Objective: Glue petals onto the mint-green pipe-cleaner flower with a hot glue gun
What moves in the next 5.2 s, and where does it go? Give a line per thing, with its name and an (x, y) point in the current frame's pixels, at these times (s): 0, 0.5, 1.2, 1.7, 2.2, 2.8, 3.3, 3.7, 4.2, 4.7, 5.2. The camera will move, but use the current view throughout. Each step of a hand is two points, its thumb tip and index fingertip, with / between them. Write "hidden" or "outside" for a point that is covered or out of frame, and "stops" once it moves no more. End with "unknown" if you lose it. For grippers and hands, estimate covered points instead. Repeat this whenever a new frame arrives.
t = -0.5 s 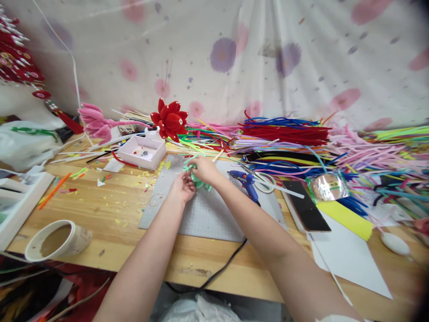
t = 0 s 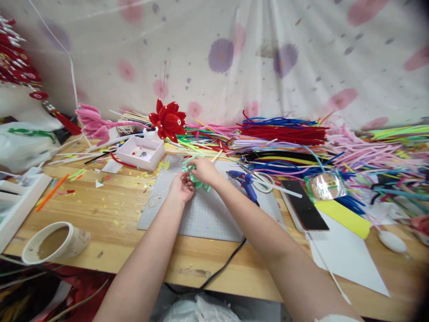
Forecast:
left hand: (189, 173)/(188, 173) (189, 172)/(188, 173) (163, 172)/(166, 171) (162, 169)/(163, 174) (158, 169)/(162, 173) (157, 173)/(158, 179) (162, 173)/(165, 176) (167, 176)/(162, 175) (167, 175)/(161, 175) (163, 176)/(158, 176) (162, 175)/(157, 176)
right hand: (192, 169)/(186, 167) (192, 169)/(186, 168) (194, 167)/(189, 154) (278, 202)/(276, 201) (297, 203)/(299, 197) (315, 212)/(307, 203) (314, 209)/(304, 196) (316, 218)/(301, 202) (322, 216)/(310, 202) (324, 216)/(314, 206) (309, 205)/(308, 201)

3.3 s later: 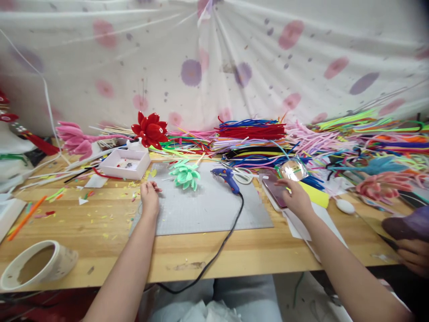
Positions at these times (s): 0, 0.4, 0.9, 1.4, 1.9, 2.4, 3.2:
right hand: (285, 192)/(276, 182) (288, 198)/(275, 188) (292, 196)/(282, 187) (293, 196)/(285, 189) (281, 188)/(279, 185) (291, 184)/(292, 184) (235, 184)/(238, 192)

